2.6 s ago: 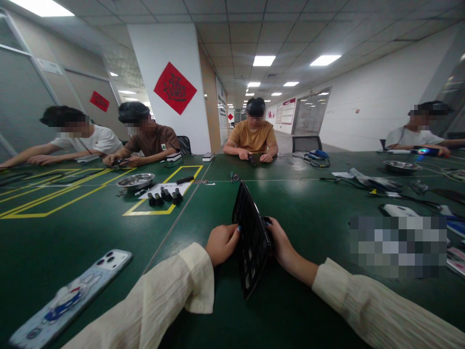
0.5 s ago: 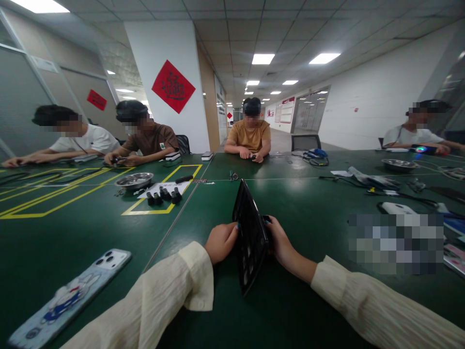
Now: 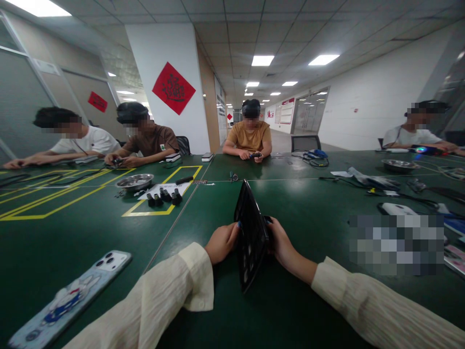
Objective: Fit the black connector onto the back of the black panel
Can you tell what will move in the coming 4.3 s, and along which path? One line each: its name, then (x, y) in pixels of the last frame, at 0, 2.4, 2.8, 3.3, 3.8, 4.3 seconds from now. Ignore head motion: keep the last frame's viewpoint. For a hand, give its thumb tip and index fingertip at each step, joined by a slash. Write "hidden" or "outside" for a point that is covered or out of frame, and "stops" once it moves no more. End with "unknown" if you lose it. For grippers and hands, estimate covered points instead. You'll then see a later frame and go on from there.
black flat panel: (251, 236) (248, 251) (255, 245) (247, 256) (242, 254) (251, 240)
black connector block: (268, 234) (270, 224) (267, 219) (254, 229) (252, 222) (252, 222)
left hand: (240, 225)/(238, 239) (245, 239)/(247, 236) (217, 211)/(216, 218) (209, 204)/(211, 218) (212, 208)/(214, 218) (215, 208)/(216, 219)
right hand: (266, 223)/(263, 219) (261, 235)/(270, 208) (260, 231)/(264, 205) (250, 241)/(252, 206) (232, 311)/(224, 263) (241, 276)/(235, 246)

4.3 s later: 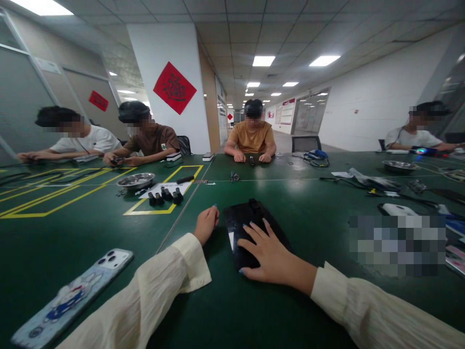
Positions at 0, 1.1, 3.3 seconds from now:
black flat panel: (254, 238) (314, 198) (335, 199)
right hand: (243, 275)/(237, 245) (303, 205)/(306, 199) unknown

